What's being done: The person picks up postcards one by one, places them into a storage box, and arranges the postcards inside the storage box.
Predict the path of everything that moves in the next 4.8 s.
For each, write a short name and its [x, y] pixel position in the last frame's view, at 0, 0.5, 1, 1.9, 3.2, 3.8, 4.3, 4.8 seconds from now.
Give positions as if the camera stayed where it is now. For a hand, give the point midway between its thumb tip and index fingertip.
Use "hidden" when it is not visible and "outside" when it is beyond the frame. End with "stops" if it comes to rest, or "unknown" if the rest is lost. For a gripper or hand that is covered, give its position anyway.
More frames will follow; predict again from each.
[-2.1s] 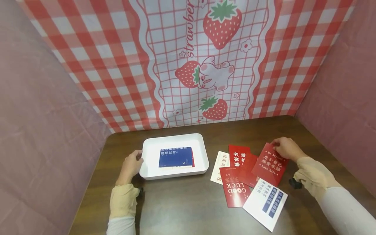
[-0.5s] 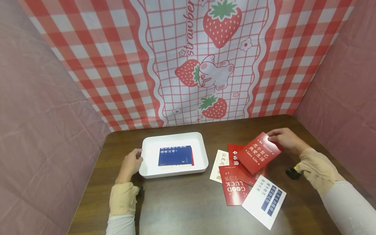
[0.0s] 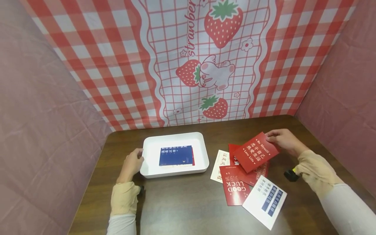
red "Be Myself, Love Life" postcard: [256, 152] [253, 150] [249, 147] [238, 143] [227, 139] [216, 139] [212, 138] [207, 139]
right hand: [267, 138] [265, 137] [262, 135] [254, 133] [244, 130] [234, 130] [229, 129] [224, 130]

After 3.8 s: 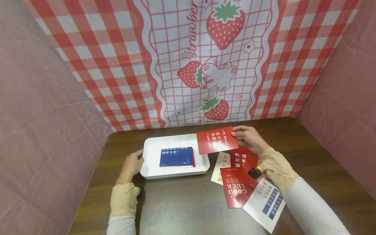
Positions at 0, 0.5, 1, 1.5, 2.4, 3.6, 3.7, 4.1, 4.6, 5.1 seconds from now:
red "Be Myself, Love Life" postcard: [217, 140] [213, 140] [207, 140] [200, 143] [186, 149] [177, 159] stops
right hand: [235, 131] [231, 130] [225, 132] [217, 135] [205, 141] [203, 145] [204, 145] [208, 139] [216, 138] [222, 137]

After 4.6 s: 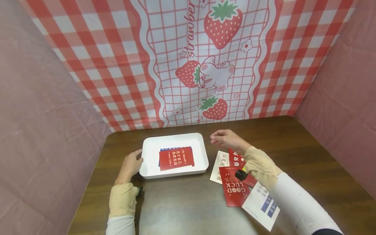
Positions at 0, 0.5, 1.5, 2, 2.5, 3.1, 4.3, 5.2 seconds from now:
red postcard with boxed characters: [248, 181] [248, 181] [248, 181] [248, 181] [248, 181] [248, 181] [248, 181] [248, 170]
right hand: [214, 137] [221, 136] [234, 137] [238, 142] [244, 146] [250, 149] [252, 162] [254, 160]

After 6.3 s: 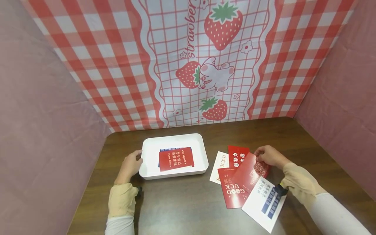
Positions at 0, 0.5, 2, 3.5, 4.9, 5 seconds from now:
red postcard with boxed characters: [250, 172] [249, 172] [246, 164] [241, 153] [230, 149] [229, 149]
right hand: [258, 158] [257, 156] [257, 150] [256, 144] [247, 140] [246, 140]

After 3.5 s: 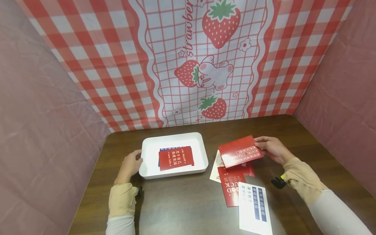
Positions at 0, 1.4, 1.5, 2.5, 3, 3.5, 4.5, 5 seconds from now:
red postcard with boxed characters: [240, 151] [230, 147] [228, 147] [219, 146] [212, 145] [206, 145] [191, 149] [185, 153]
right hand: [255, 142] [246, 139] [246, 139] [237, 138] [230, 138] [223, 138] [209, 141] [202, 145]

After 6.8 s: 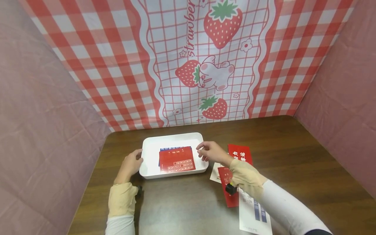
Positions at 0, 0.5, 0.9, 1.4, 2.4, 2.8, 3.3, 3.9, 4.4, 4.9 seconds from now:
right hand: [201, 151] [205, 149] [207, 148] [211, 146] [228, 143] [233, 142] [236, 148] [236, 153] stops

